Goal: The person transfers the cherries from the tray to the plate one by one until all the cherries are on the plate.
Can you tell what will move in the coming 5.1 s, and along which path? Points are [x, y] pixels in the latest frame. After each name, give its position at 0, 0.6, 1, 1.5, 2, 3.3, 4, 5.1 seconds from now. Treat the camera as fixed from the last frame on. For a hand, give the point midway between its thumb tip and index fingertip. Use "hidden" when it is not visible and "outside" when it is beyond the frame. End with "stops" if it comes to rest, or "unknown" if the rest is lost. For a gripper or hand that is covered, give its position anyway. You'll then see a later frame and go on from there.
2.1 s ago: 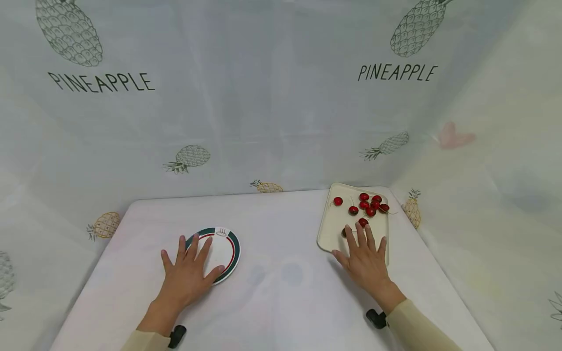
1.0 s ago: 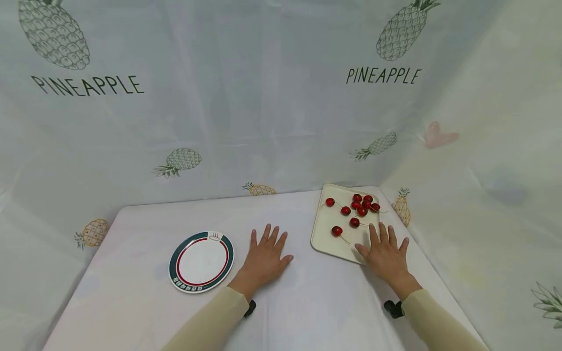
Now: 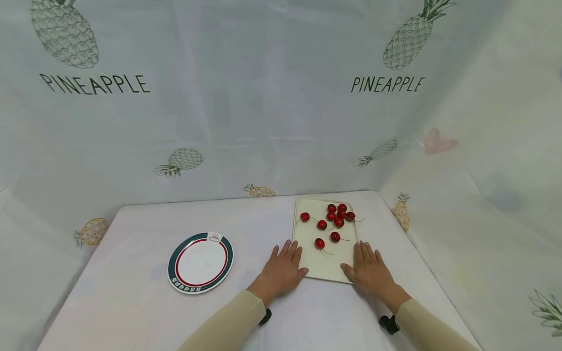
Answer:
cream rectangular tray: [324, 240] [295, 254] [287, 260] stops
red cherry: [335, 237] [305, 248] [297, 252] stops
red cherry: [320, 244] [286, 265] [276, 271] stops
red cherry: [305, 216] [271, 233] [262, 239] stops
red cherry: [321, 224] [291, 237] [282, 242] [278, 244] stops
left hand: [305, 262] [279, 286] [271, 295] [265, 297] [258, 298] [169, 262] [177, 265] [176, 267]
right hand: [354, 258] [328, 269] [319, 274] [315, 278] [315, 277] unknown

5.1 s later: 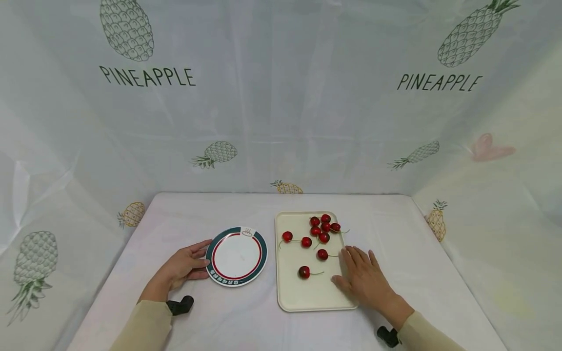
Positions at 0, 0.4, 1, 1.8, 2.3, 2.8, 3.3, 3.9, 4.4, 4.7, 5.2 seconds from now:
red cherry: [322, 254] [322, 254] [322, 254] [320, 248] [307, 241] [273, 238] [235, 254] [222, 258] stops
right hand: [341, 267] [344, 259] [342, 259] [341, 256] [328, 247] [294, 242] [255, 253] [239, 256] [243, 255] [252, 255] [296, 257]

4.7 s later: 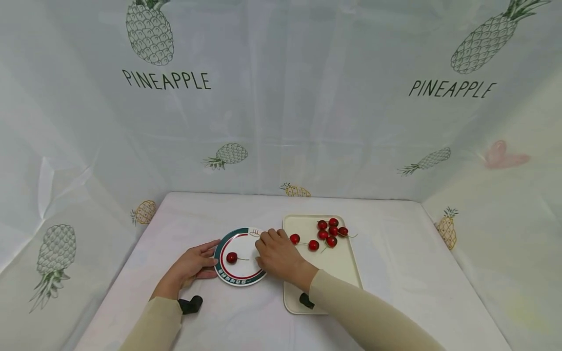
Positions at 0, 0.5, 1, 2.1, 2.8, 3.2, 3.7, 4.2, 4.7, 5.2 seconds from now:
red cherry: [311, 274] [311, 274] [311, 274] [309, 269] [296, 254] [279, 248] [251, 243] [235, 243] stops
right hand: [260, 255] [304, 259] [331, 276] [333, 277] [321, 260] [303, 253] [271, 245] [253, 245] [250, 247] [250, 248]

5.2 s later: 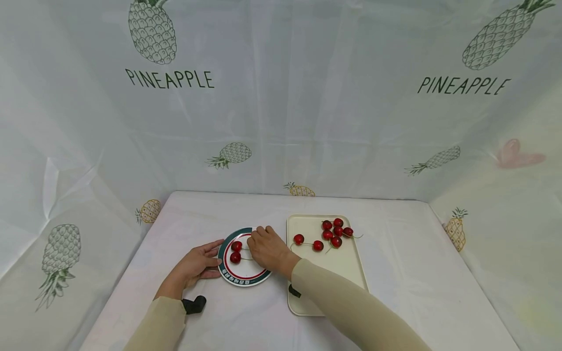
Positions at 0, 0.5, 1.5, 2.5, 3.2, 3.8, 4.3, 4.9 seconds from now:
red cherry: [299, 239] [299, 239] hidden [294, 236] [301, 236] [279, 237] [250, 249] [237, 265]
right hand: [253, 248] [253, 249] [297, 239] [303, 252] [321, 247] [300, 245] [271, 254] [259, 264]

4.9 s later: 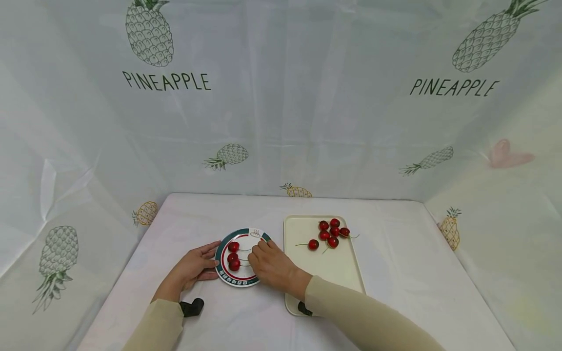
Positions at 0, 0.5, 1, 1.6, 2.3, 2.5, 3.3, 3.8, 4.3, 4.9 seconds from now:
right hand: [256, 264] [255, 265] [256, 266] [256, 265] [272, 252] [285, 248] [311, 254] [328, 263] [338, 265] [342, 261]

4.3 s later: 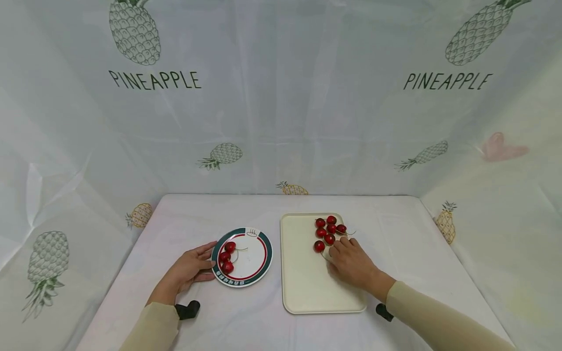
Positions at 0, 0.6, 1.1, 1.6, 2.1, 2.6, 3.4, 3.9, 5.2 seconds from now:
red cherry: [319, 246] [319, 246] [318, 247] [296, 236] [256, 231] [240, 236] stops
right hand: [335, 263] [339, 260] [341, 257] [319, 245] [278, 238] [259, 240] [254, 245] [267, 237] [364, 236]

